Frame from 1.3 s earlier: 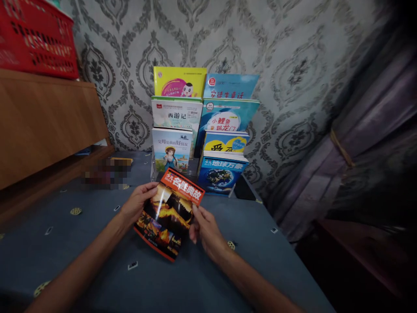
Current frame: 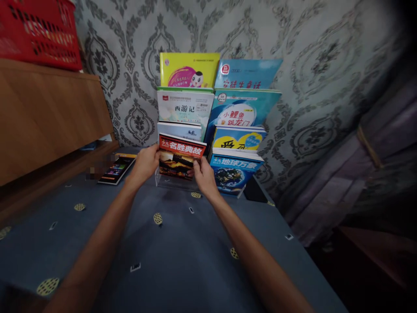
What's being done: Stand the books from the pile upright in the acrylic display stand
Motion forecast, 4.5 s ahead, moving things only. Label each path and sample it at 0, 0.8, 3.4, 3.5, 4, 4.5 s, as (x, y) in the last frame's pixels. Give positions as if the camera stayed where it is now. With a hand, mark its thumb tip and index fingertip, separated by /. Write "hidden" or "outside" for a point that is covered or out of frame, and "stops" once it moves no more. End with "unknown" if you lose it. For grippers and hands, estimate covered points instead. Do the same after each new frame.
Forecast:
red-titled book with Great Wall cover: (178, 159) (175, 167) (172, 171) (172, 174) (174, 171) (175, 166)
left hand: (158, 153)/(162, 152) (157, 155)/(159, 154) (151, 156)/(152, 154) (151, 158)/(153, 159) (157, 164)/(160, 161) (158, 156)/(157, 157)
right hand: (194, 161)/(191, 161) (188, 172)/(189, 159) (216, 230)/(203, 222) (206, 207)/(198, 195) (192, 169)/(187, 172) (193, 165)/(191, 166)

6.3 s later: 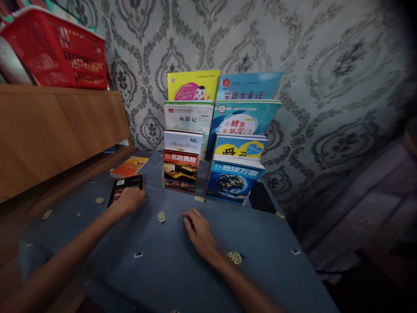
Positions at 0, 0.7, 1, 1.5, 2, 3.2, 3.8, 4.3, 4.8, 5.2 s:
black and orange book with lion cover: (126, 190) (141, 216) (166, 230) (213, 255) (234, 262) (239, 263) stops
left hand: (147, 194)/(142, 196) (136, 194)/(136, 193) (154, 209)/(150, 207) (187, 228)/(185, 221) (198, 225)/(201, 220) (203, 228)/(208, 225) (259, 274)/(272, 273) (243, 296)/outside (226, 296)/outside (200, 252)/(208, 252)
right hand: (186, 218)/(180, 219) (187, 218)/(180, 217) (198, 219)/(192, 215) (258, 231)/(252, 226) (234, 238)/(225, 233) (258, 254)/(248, 236) (279, 249)/(262, 236) (279, 250)/(261, 237) (273, 251)/(259, 238) (267, 253)/(256, 238)

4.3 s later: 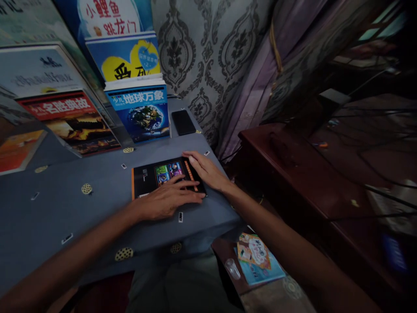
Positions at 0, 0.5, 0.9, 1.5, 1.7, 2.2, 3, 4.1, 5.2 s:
black and orange book with lion cover: (167, 182) (167, 182) (167, 182) (167, 182) (167, 182) (167, 188) (161, 172) stops
left hand: (173, 202)/(202, 204) (156, 212)/(172, 212) (127, 197)/(138, 192) (137, 223)/(143, 211) (149, 217)/(149, 188) (133, 213)/(149, 203) (126, 155)/(127, 158) (126, 167)/(128, 158) (170, 195)/(187, 190)
right hand: (189, 157)/(181, 155) (186, 161)/(180, 157) (184, 164)/(178, 158) (182, 169)/(176, 162) (180, 170)/(175, 163) (181, 186)/(178, 174) (182, 162)/(184, 153) (173, 153)/(167, 149) (174, 145)/(170, 146)

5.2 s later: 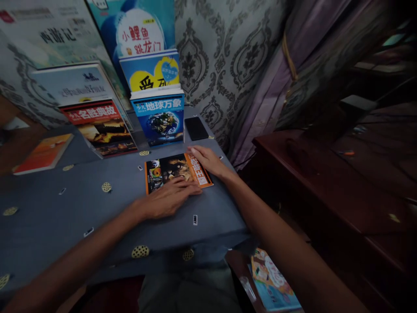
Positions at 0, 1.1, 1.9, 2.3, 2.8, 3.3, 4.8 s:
black and orange book with lion cover: (177, 175) (174, 175) (164, 179) (167, 180) (166, 179) (166, 179) (153, 183)
left hand: (185, 197)/(201, 193) (147, 166)/(152, 162) (144, 169)/(145, 167) (146, 170)/(149, 163) (146, 169)/(149, 163) (150, 172)/(150, 163) (175, 178)/(166, 173)
right hand: (189, 148)/(184, 150) (157, 218)/(146, 217) (184, 183)/(178, 176) (167, 163)/(165, 154) (175, 169)/(174, 158) (176, 187)/(175, 168) (179, 152)/(173, 150)

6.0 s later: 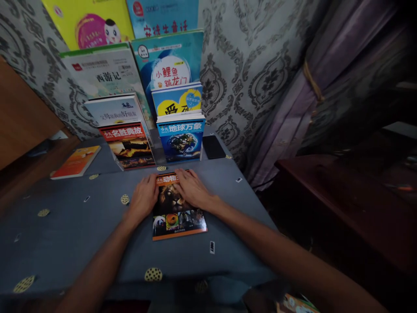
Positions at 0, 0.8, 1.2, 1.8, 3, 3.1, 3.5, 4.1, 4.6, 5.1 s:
black and orange book with lion cover: (177, 205) (174, 202) (166, 206) (162, 206) (156, 201) (156, 201) (157, 202) (155, 203) (154, 209) (151, 204)
left hand: (156, 184)/(161, 176) (199, 241)/(203, 218) (195, 229)/(189, 206) (181, 214)/(182, 198) (185, 200)/(182, 201) (185, 201)/(182, 201) (187, 204)/(183, 199) (185, 206)/(182, 201) (160, 194)/(161, 189) (148, 200)/(143, 198)
right hand: (176, 185)/(173, 172) (185, 180)/(182, 177) (190, 172)/(186, 169) (191, 169)/(191, 178) (197, 182)/(193, 189) (196, 182)/(193, 189) (199, 181)/(192, 184) (191, 202)/(191, 200) (188, 213)/(190, 198) (170, 180)/(168, 172)

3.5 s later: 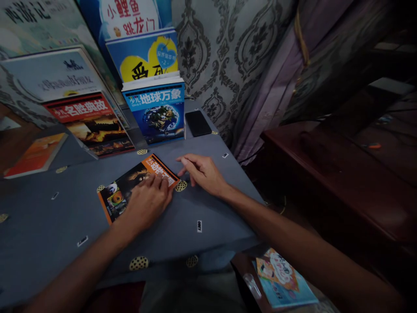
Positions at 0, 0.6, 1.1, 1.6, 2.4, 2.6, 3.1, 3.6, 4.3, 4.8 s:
black and orange book with lion cover: (137, 190) (135, 191) (135, 196) (130, 192) (125, 192) (125, 192) (125, 192) (125, 192) (124, 197) (66, 157)
left hand: (170, 186)/(166, 182) (168, 189)/(166, 185) (140, 180)/(141, 174) (126, 188)/(121, 187) (148, 218)/(150, 202) (145, 218)/(150, 203) (148, 223)/(150, 203) (138, 211)/(142, 196) (106, 174)/(109, 173) (4, 127)/(58, 134)
right hand: (181, 160)/(174, 165) (175, 184)/(176, 182) (173, 196)/(175, 180) (151, 164)/(149, 155) (159, 192)/(151, 183) (162, 199)/(152, 195) (169, 217)/(150, 218) (158, 210)/(146, 206) (136, 183)/(137, 166) (104, 151)/(113, 157)

